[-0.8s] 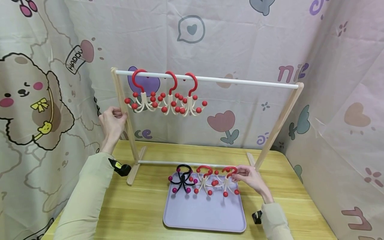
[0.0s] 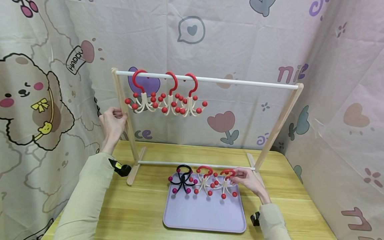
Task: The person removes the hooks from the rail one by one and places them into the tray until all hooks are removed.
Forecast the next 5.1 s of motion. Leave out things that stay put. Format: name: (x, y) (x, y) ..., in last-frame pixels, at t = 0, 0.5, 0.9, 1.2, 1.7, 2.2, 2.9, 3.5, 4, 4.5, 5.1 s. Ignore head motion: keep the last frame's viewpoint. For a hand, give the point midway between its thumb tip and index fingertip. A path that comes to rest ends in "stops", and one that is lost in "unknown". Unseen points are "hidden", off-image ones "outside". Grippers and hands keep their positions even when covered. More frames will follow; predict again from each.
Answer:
right hand: (228, 179) (228, 180) (229, 180) (229, 180) (229, 180) (230, 178) (230, 164) (229, 137) (221, 110) (206, 97) (193, 90)

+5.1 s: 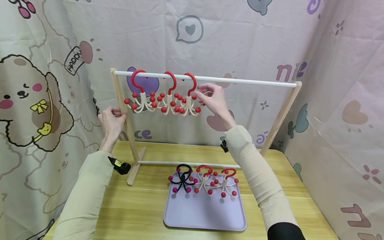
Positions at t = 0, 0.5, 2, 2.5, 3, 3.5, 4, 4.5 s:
cream multi-prong hook with red handle and beads: (189, 99) (189, 99) (195, 99) (197, 97) (199, 97) (201, 106) (204, 127) (201, 150)
right hand: (192, 90) (189, 88) (194, 87) (199, 86) (201, 88) (206, 101) (209, 123) (206, 148)

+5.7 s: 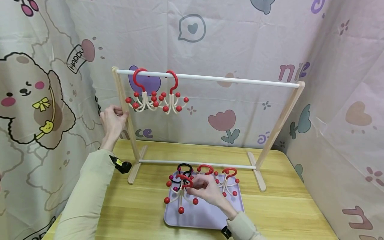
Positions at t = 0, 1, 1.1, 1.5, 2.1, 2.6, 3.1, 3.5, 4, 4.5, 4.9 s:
cream multi-prong hook with red handle and beads: (182, 193) (181, 202) stops
right hand: (184, 191) (182, 200) (182, 200) (181, 201) (183, 202) (182, 201) (180, 200) (180, 196) (181, 187) (185, 163) (188, 139)

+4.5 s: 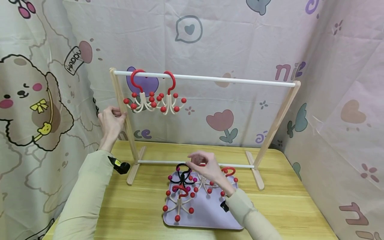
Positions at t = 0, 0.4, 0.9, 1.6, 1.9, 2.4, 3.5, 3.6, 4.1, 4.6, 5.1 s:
cream multi-prong hook with red handle and beads: (169, 97) (169, 97) (169, 97) (169, 97) (169, 98) (170, 97) (171, 94) (171, 94) (177, 100) (187, 118) (196, 144)
right hand: (184, 163) (186, 139) (182, 108) (171, 89) (168, 87) (167, 87) (171, 87) (172, 86) (179, 94) (191, 115) (201, 143)

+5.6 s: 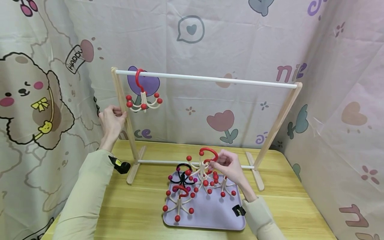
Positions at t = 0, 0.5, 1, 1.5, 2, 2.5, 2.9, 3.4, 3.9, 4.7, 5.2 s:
cream multi-prong hook with red handle and beads: (202, 167) (205, 182) (207, 191) (205, 196) (204, 198) stops
right hand: (209, 165) (211, 182) (211, 190) (208, 195) (205, 197) (206, 198) (207, 198) (206, 200) (206, 200) (207, 198) (205, 193)

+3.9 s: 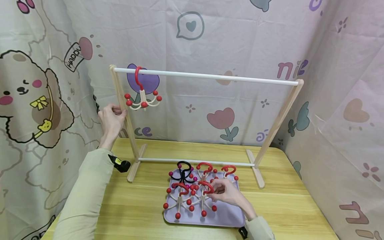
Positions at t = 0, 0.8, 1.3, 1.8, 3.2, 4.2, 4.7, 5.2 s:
right hand: (205, 198) (206, 196) (205, 191) (205, 180) (197, 140) (170, 109) (152, 95) (136, 83)

